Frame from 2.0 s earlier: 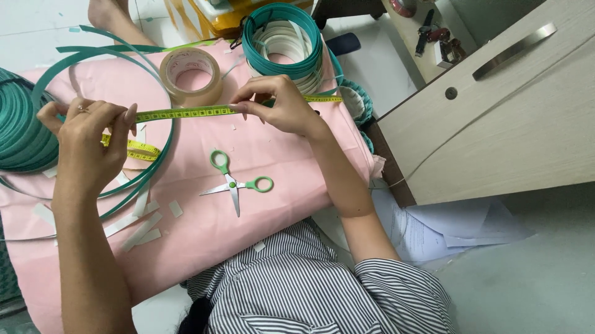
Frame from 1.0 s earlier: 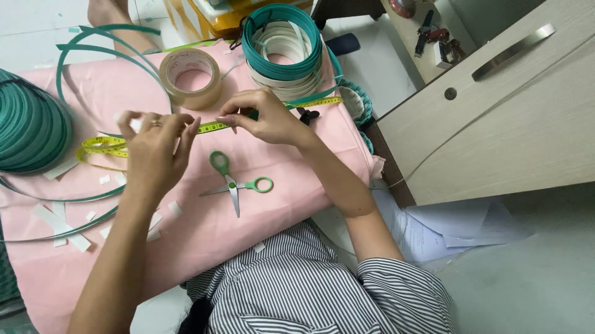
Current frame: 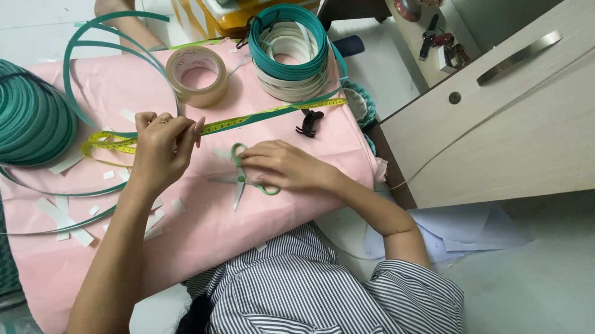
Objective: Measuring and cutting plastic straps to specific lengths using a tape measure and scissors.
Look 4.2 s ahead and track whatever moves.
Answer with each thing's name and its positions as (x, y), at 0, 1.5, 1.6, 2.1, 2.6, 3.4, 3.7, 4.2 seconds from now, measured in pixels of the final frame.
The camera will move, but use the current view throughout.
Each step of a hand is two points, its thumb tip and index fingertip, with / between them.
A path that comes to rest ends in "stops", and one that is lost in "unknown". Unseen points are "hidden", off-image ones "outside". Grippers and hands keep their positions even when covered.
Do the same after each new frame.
green-handled scissors: (243, 179) (226, 174) (223, 174) (230, 179) (230, 179) (229, 190) (232, 195) (232, 199)
right hand: (257, 181)/(243, 165) (235, 197)/(230, 166) (238, 191)/(230, 168) (259, 195)/(249, 170) (258, 202)/(246, 169) (257, 204)/(246, 180) (264, 200)/(245, 182) (256, 207)/(245, 187)

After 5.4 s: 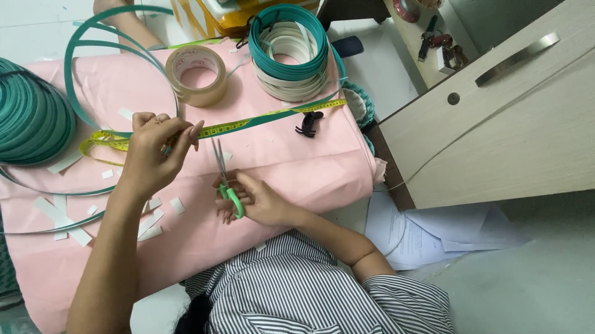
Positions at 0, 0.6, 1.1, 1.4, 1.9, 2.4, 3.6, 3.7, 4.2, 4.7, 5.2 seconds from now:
green-handled scissors: (225, 182) (223, 168) (223, 170) (221, 172) (223, 173) (222, 173) (225, 173) (224, 173) (225, 172) stops
yellow tape measure: (206, 131) (210, 138) (207, 128) (209, 130) (214, 150) (214, 149) (210, 163) stops
left hand: (194, 126)/(196, 136) (201, 134)/(203, 142) (195, 125)/(199, 130) (183, 125)/(200, 128) (195, 142)/(197, 151) (194, 143)/(196, 151) (199, 144)/(197, 156) (198, 144)/(197, 156) (200, 144)/(200, 154) stops
right hand: (224, 207)/(219, 179) (220, 191)/(216, 164) (220, 191)/(215, 168) (218, 194)/(215, 171) (218, 194)/(214, 171) (219, 193)/(215, 172) stops

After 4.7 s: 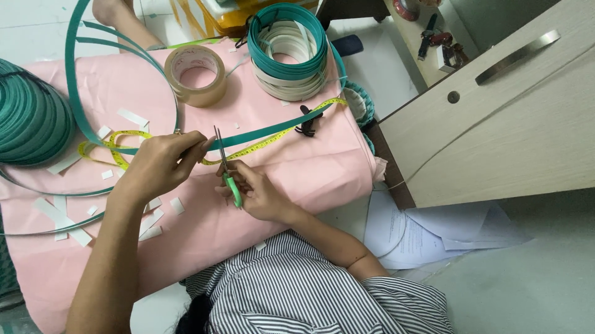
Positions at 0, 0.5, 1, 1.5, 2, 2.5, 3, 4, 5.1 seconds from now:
green-handled scissors: (226, 169) (227, 168) (229, 167) (229, 166) (230, 164) (231, 163) (253, 150) (263, 189) (264, 208)
yellow tape measure: (208, 163) (208, 163) (208, 163) (208, 163) (208, 163) (220, 146) (226, 150) (205, 173) (201, 174)
long teal plastic strap: (71, 74) (71, 74) (71, 75) (71, 74) (72, 74) (69, 79) (68, 82) (115, 95) (118, 98)
left hand: (201, 143)/(202, 155) (202, 145)/(203, 155) (205, 145)/(206, 157) (205, 143)/(208, 151) (198, 141)/(202, 142) (202, 153)/(205, 143) (209, 159)/(201, 145) (198, 180)/(186, 172) (212, 179)/(203, 177)
right hand: (225, 190)/(219, 169) (222, 191)/(218, 172) (222, 189)/(219, 171) (224, 188)/(221, 170) (224, 186)/(223, 171) (232, 187)/(225, 165) (249, 168)/(244, 145) (271, 217)/(247, 197) (264, 236)/(249, 211)

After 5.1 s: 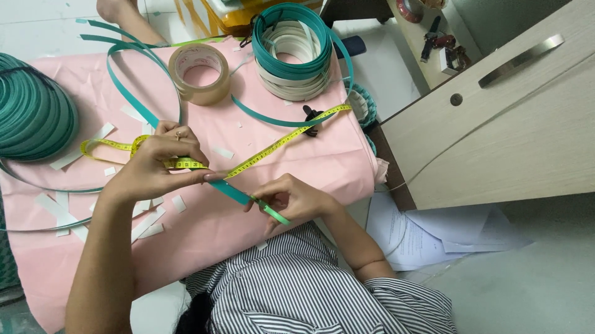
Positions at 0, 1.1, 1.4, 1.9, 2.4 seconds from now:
green-handled scissors: (267, 207) (275, 173) (301, 173) (282, 164) (312, 169)
yellow tape measure: (208, 171) (211, 163) (218, 160) (250, 184) (239, 207)
long teal plastic strap: (123, 93) (121, 96) (130, 100) (134, 123) (118, 219)
left hand: (215, 176)/(207, 175) (221, 173)/(217, 163) (215, 162)/(213, 150) (238, 198)/(231, 198) (135, 222)/(130, 214)
right hand: (266, 235)/(251, 209) (255, 198)/(257, 176) (268, 199)/(279, 186) (264, 198)/(255, 172) (294, 188)/(295, 174)

